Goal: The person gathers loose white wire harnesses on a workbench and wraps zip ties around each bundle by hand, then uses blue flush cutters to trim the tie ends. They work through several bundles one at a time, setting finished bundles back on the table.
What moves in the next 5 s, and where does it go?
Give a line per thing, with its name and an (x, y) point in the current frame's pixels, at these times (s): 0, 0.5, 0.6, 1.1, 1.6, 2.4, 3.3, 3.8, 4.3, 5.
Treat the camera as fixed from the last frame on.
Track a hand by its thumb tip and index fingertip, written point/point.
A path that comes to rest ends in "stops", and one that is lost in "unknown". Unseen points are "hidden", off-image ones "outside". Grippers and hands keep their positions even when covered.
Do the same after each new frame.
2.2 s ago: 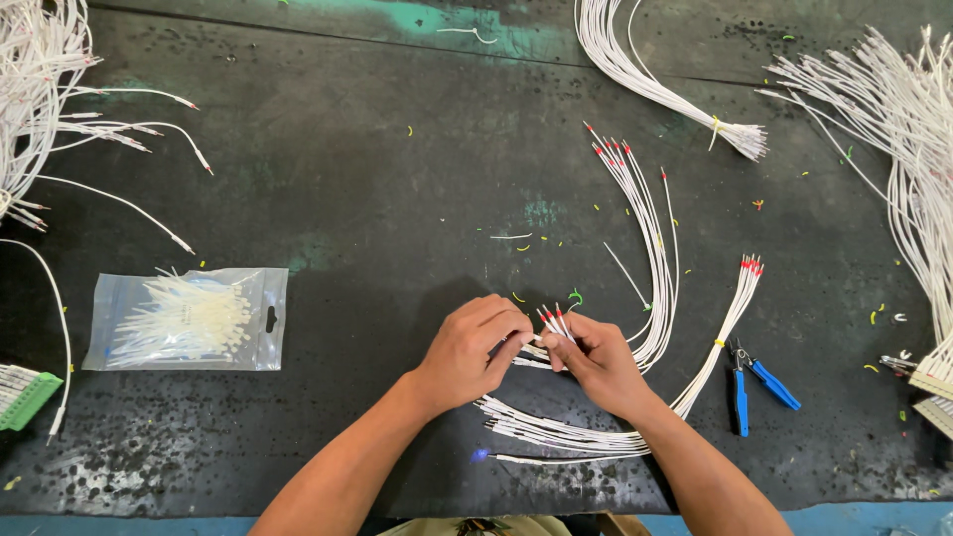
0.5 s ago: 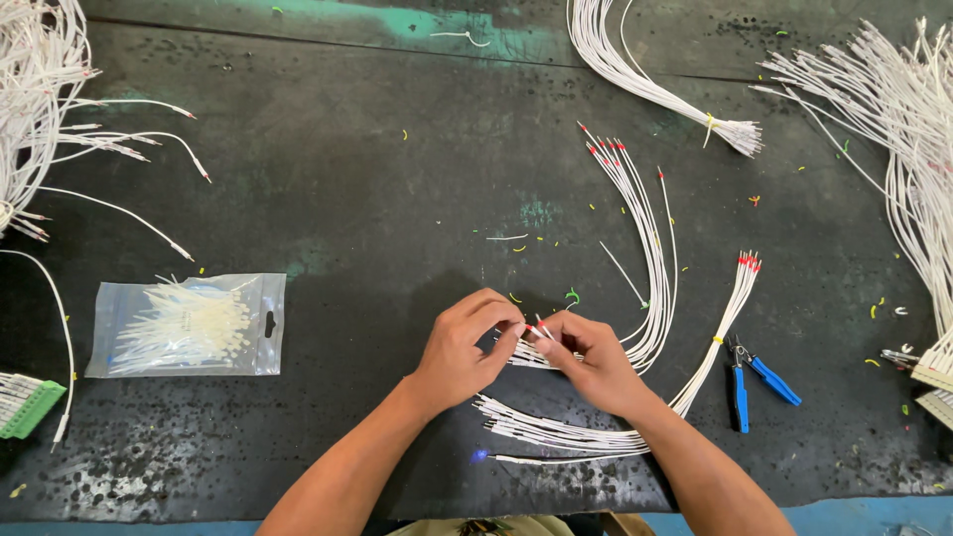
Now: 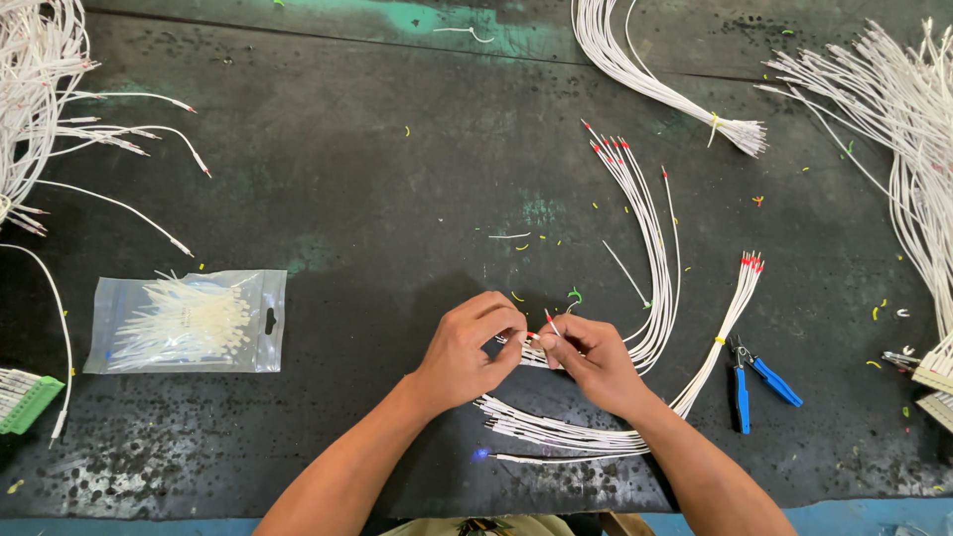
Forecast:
left hand: (518, 336)/(520, 330) (518, 338)/(518, 331) (518, 336)/(517, 331) (520, 336)/(523, 315) (521, 328)/(520, 323) (514, 317)/(512, 306) (518, 324)/(513, 321) (522, 330)/(522, 319) (509, 325)/(514, 303) (772, 415)/(753, 371)
right hand: (546, 338)/(539, 347) (538, 344)/(543, 346) (540, 344)/(544, 345) (542, 336)/(549, 348) (538, 338)/(544, 347) (546, 334)/(538, 349) (542, 331)/(534, 339) (543, 339)/(538, 350) (540, 339)/(533, 349) (523, 326)/(528, 324)

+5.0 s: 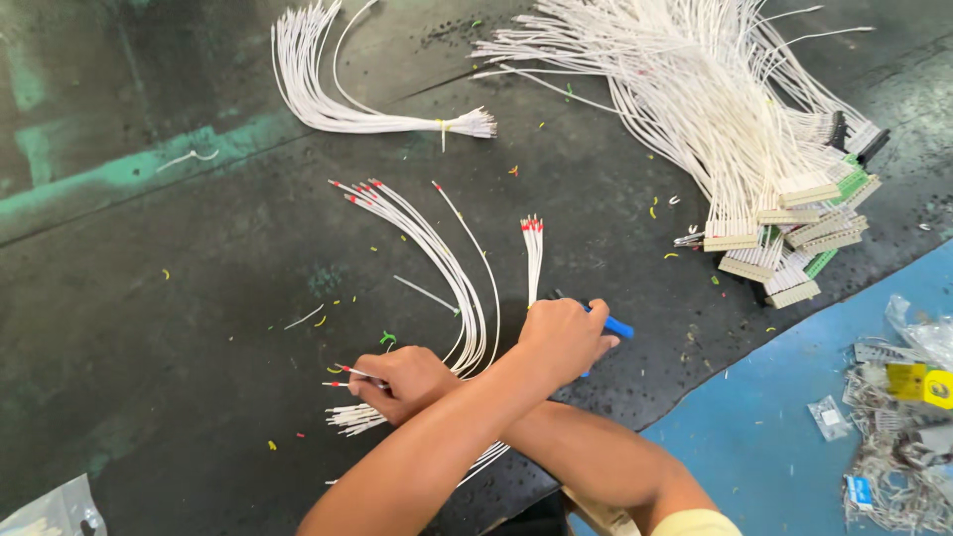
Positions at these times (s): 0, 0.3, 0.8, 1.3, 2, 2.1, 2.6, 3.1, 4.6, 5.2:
blue flush cutters: (602, 326) (592, 290) (632, 333) (298, 471) (324, 434) (324, 436) (328, 432) (330, 429) (224, 431) (224, 431)
loose red-tipped white wire bundle: (462, 298) (462, 292) (456, 284) (449, 279) (439, 276) (440, 276) (441, 276) (439, 276) (426, 279) (431, 273)
left hand: (619, 343)/(592, 312) (632, 349)/(587, 290) (635, 357)/(621, 307) (269, 486)/(319, 420) (357, 460)/(294, 418) (357, 461)/(295, 420) (359, 458)/(295, 420) (354, 463)/(304, 428) (330, 396)/(321, 391) (345, 401)/(332, 397)
right hand: (354, 391)/(360, 386) (353, 391)/(358, 387) (373, 365)/(372, 367) (377, 372)/(378, 370) (377, 382)/(382, 380) (378, 383)/(383, 381) (378, 384)/(384, 382) (378, 385)/(383, 383) (391, 372)/(391, 379) (397, 375)/(399, 382)

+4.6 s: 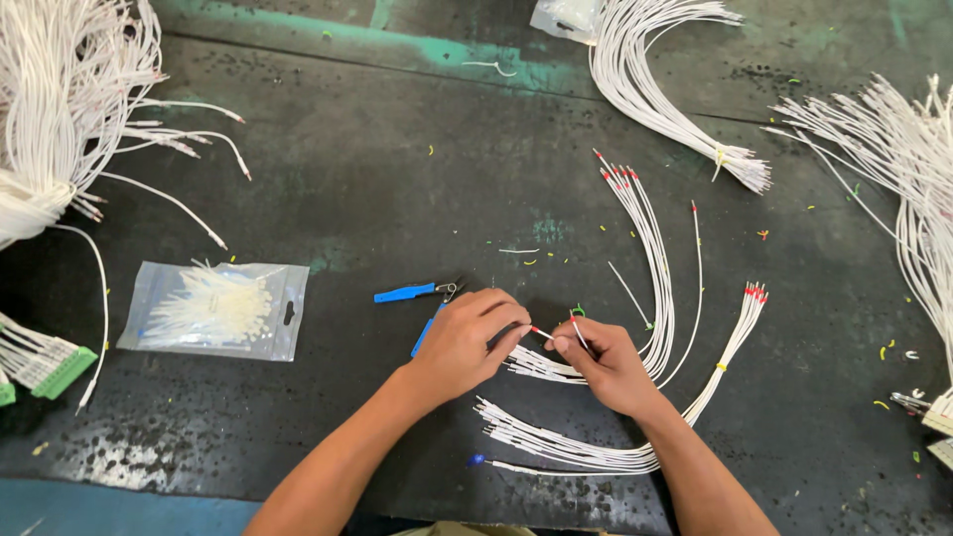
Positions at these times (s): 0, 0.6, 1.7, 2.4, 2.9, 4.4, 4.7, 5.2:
loose red-tipped white wire bundle: (660, 286) (660, 283) (661, 292) (661, 288) (661, 294) (665, 303) (668, 311) (663, 323)
left hand: (524, 332)/(521, 323) (525, 343)/(524, 334) (523, 353)/(525, 339) (520, 336)/(520, 330) (527, 348)/(527, 340) (520, 350)/(523, 329) (520, 343)/(522, 328) (523, 343)/(523, 334)
right hand: (557, 342)/(551, 348) (554, 347)/(550, 353) (543, 356)/(540, 362) (576, 369)/(583, 361) (552, 354)/(550, 361) (536, 362)/(546, 359) (531, 367)/(541, 351) (675, 234)/(683, 223)

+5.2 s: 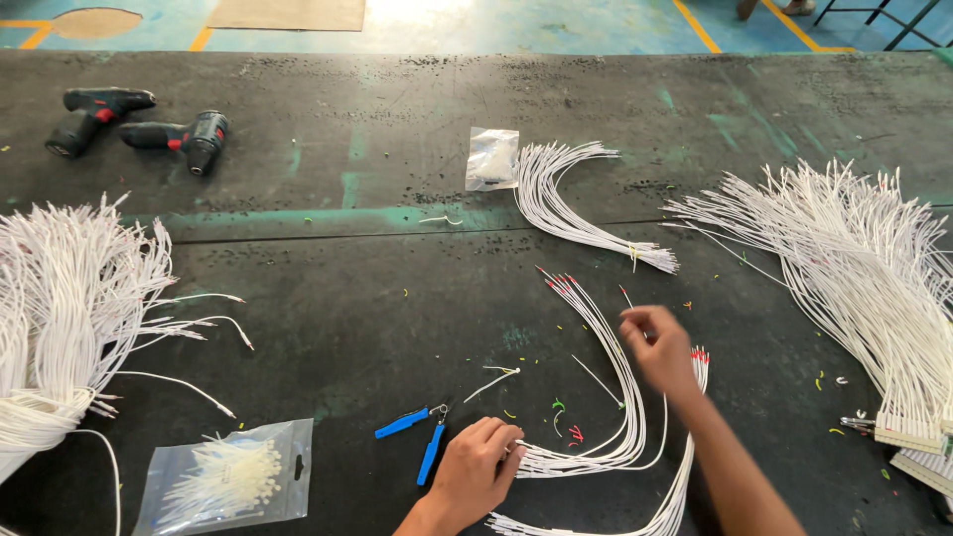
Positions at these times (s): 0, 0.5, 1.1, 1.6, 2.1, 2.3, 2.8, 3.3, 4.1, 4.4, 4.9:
loose red-tipped white wire bundle: (633, 402) (631, 402) (632, 407) (632, 406) (626, 426) (629, 406) (622, 394) (621, 418) (630, 416) (602, 381) (594, 431)
thin zip-tied white wire bundle: hidden hidden (571, 219) (571, 219) (571, 219) (574, 226) (566, 175) (425, 306) (424, 314) stops
left hand: (520, 449)/(518, 440) (525, 451)/(522, 441) (525, 454)/(524, 442) (523, 451)/(522, 438) (506, 433)/(511, 420) (510, 436)/(513, 423) (520, 433)/(520, 426) (511, 432)/(513, 423) (489, 416)/(492, 405) (543, 445)/(544, 416) (595, 467)/(589, 470)
right hand: (622, 323)/(625, 312) (632, 273)/(643, 240) (633, 276)/(636, 260) (631, 287)/(639, 267) (571, 377)/(577, 351) (624, 250)/(634, 222) (595, 180)/(599, 185) (515, 343)/(510, 314) (573, 473)/(572, 456) (595, 405)/(585, 408) (638, 435)/(617, 391)

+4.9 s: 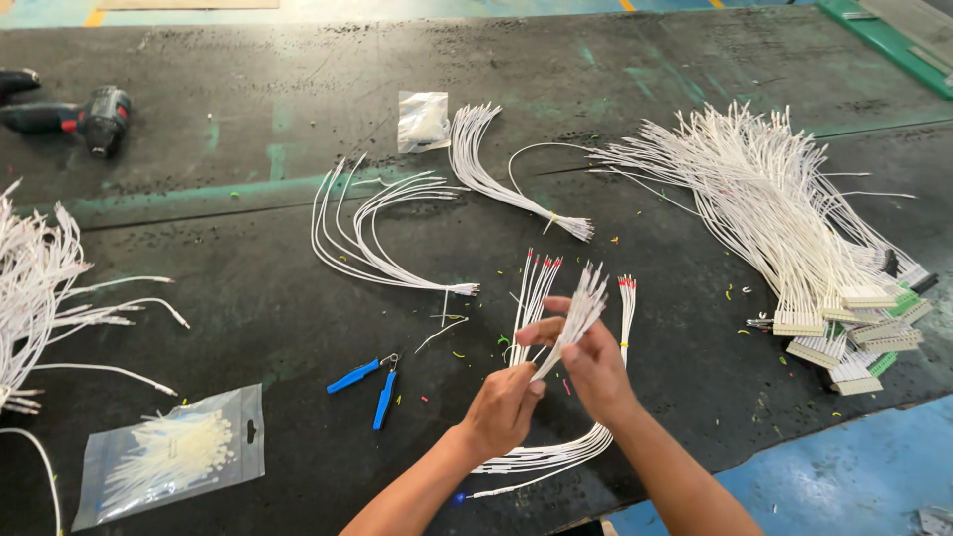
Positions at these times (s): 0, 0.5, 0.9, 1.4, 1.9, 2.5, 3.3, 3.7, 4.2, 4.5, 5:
loose red-tipped white wire bundle: (533, 350) (523, 350) (514, 357) (510, 363) (511, 362) (521, 312) (675, 168) (754, 148) (684, 201) (596, 303) (567, 364)
left hand: (538, 384)/(534, 388) (523, 379)/(521, 379) (535, 381)/(527, 382) (544, 380)/(536, 387) (544, 385)/(542, 390) (570, 324)/(578, 324) (557, 274)/(556, 304) (537, 332)/(561, 282) (529, 336)/(526, 364) (441, 435)/(431, 450) (467, 414)/(461, 413)
right hand: (568, 341)/(549, 309) (554, 337)/(529, 313) (608, 269)/(592, 311) (570, 310)/(526, 297) (545, 358)/(547, 311) (546, 297)/(586, 299) outside outside outside (767, 86)/(756, 130) (569, 285)/(563, 289)

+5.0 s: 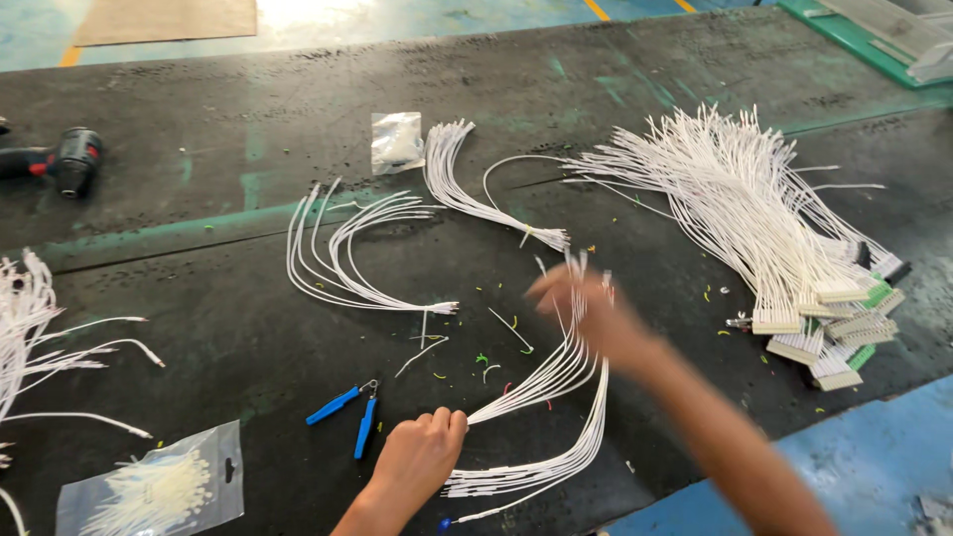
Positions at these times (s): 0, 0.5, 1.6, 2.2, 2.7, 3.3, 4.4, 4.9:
loose red-tipped white wire bundle: (551, 378) (556, 376) (577, 368) stops
left hand: (453, 436)/(447, 435) (430, 425)/(423, 410) (418, 378)/(431, 371) (442, 405)/(439, 400) (444, 409)/(440, 402) (441, 403)/(436, 398) (448, 412)/(447, 406) (441, 400)/(437, 393)
right hand: (544, 301)/(538, 306) (452, 425)/(450, 409) (466, 396)/(472, 399) (476, 392)/(476, 397) (471, 397)/(476, 401) (477, 405)/(476, 407) stops

